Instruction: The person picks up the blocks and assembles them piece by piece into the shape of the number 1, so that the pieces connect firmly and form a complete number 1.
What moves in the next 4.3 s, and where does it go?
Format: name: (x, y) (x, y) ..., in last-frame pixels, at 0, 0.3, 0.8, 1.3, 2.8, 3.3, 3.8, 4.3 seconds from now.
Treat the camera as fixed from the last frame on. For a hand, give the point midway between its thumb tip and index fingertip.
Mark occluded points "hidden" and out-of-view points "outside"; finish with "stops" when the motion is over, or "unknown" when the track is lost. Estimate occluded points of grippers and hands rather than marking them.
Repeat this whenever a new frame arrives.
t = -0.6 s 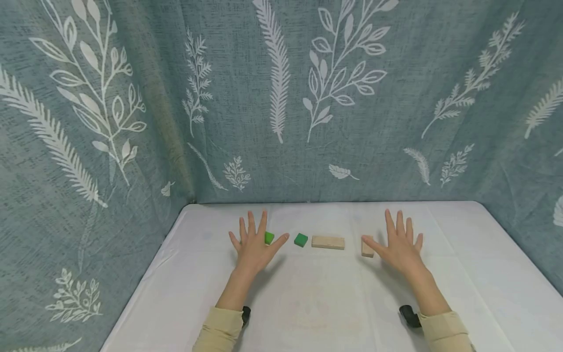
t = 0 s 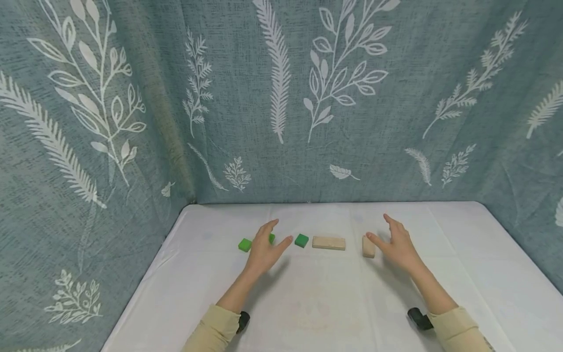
left hand: (274, 225) (283, 227) (297, 235) (301, 238) (306, 240) stops
right hand: (362, 222) (360, 224) (357, 231) (353, 238) stops

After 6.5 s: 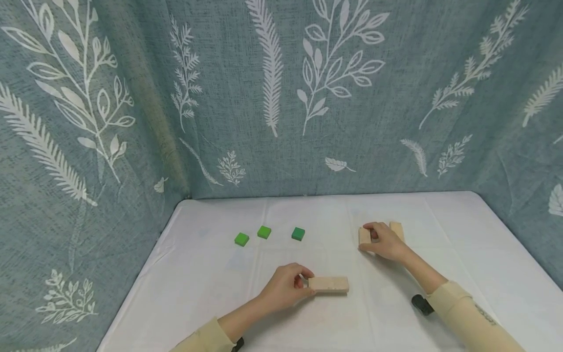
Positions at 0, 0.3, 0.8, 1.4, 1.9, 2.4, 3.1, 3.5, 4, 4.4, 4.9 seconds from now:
long pale wooden block: (328, 285) (326, 292) (327, 305) (329, 313) (330, 317) stops
short wooden block: (364, 238) (364, 238) (364, 238) (364, 238) (364, 238) (365, 237) (365, 238) (364, 238) (360, 242) (354, 249) (344, 261)
left hand: (302, 281) (300, 289) (301, 300) (303, 310) (302, 315) stops
right hand: (348, 234) (348, 234) (348, 234) (348, 234) (348, 234) (349, 236) (353, 236) (352, 237) (349, 241) (343, 247) (333, 259)

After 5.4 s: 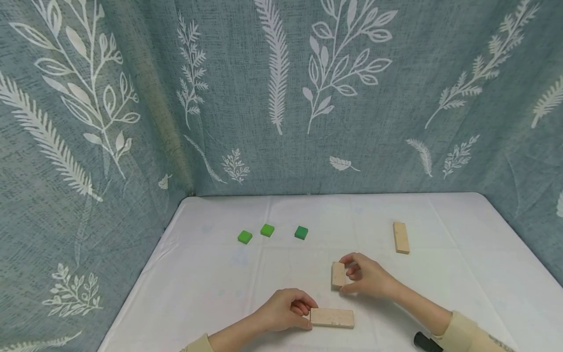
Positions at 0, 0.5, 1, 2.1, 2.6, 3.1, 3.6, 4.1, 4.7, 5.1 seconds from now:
short wooden block: (339, 275) (334, 286) (332, 292) stops
right hand: (328, 272) (323, 281) (321, 287) (320, 289) (319, 289) (321, 286) (329, 277) (340, 263) (356, 245) (367, 232)

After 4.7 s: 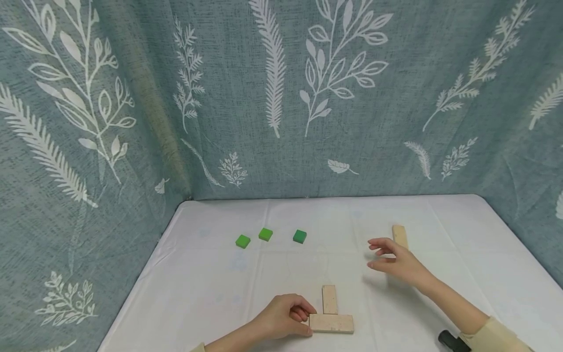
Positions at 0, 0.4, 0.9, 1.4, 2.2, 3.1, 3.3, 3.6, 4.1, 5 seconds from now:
long tan wooden block: (400, 238) (400, 238) (400, 238) (400, 238) (399, 240) (399, 240) (399, 240) (399, 240) (394, 240) (378, 244)
right hand: (355, 249) (366, 235) (380, 226) (384, 226) (383, 235) (382, 237) (382, 237) (382, 237) (378, 237) (364, 239)

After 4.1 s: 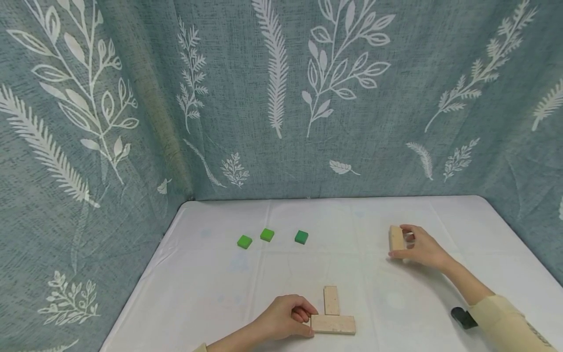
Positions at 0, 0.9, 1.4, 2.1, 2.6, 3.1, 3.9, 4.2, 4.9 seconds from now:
long tan wooden block: (397, 242) (380, 245) (367, 249) (343, 257) (333, 263) (330, 265) stops
right hand: (380, 238) (366, 240) (353, 245) (330, 253) (320, 257) (315, 260) stops

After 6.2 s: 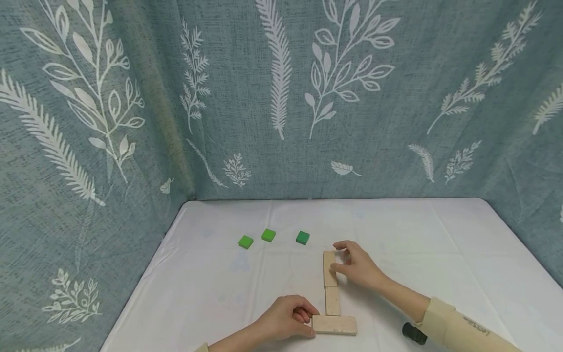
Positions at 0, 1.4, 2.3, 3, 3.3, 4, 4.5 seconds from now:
right hand: (320, 252) (305, 237) (298, 234) stops

